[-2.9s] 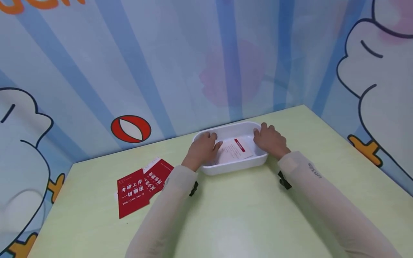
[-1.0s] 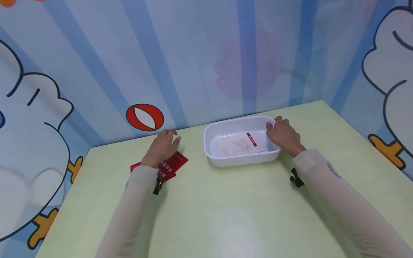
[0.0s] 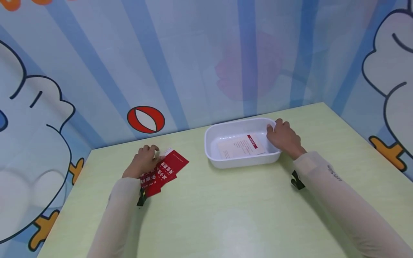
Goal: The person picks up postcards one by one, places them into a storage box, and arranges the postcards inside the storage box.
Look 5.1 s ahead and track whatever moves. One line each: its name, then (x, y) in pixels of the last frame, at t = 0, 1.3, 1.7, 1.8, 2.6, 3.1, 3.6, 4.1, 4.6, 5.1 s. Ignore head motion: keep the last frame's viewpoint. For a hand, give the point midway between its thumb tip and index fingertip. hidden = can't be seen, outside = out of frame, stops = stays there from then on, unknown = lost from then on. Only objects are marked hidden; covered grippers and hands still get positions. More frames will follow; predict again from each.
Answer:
red "YOU CAN DO IT" postcard: (149, 182) (149, 181) (155, 180) (158, 179) (174, 168) (180, 157) (194, 149) (210, 144) (221, 139) (233, 137)
left hand: (164, 152) (159, 163) (163, 161) (164, 161) (172, 146) (176, 138) (187, 131) (198, 127) (206, 123) (215, 122)

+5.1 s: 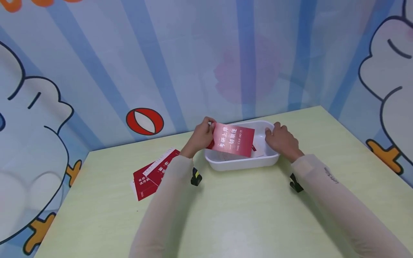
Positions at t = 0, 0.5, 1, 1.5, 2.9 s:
red "YOU CAN DO IT" postcard: (232, 140) (235, 141) (236, 142) (241, 144) (238, 147)
left hand: (214, 124) (218, 126) (220, 129) (222, 133) (215, 138)

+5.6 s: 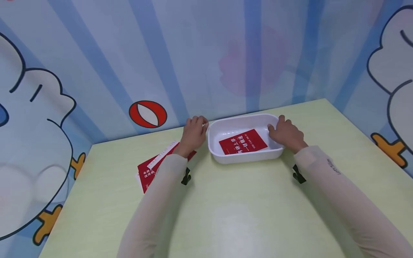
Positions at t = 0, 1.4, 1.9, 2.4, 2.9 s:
red postcard with white Chinese text: (169, 159) (177, 162) (178, 161) (179, 161) (182, 162)
left hand: (207, 125) (193, 145) stops

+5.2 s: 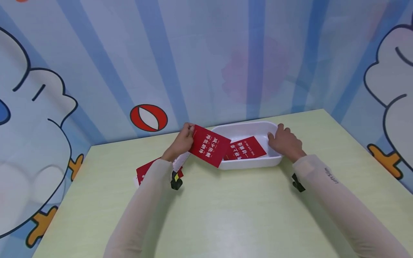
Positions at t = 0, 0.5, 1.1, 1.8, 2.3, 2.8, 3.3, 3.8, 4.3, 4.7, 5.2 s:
red postcard with white Chinese text: (210, 145) (218, 143) (231, 142) (237, 139) (238, 142) (239, 143) (243, 145) (244, 146) stops
left hand: (196, 127) (204, 124) (214, 124) (218, 123) (221, 127) (223, 130) (224, 136) (224, 137) (223, 140) stops

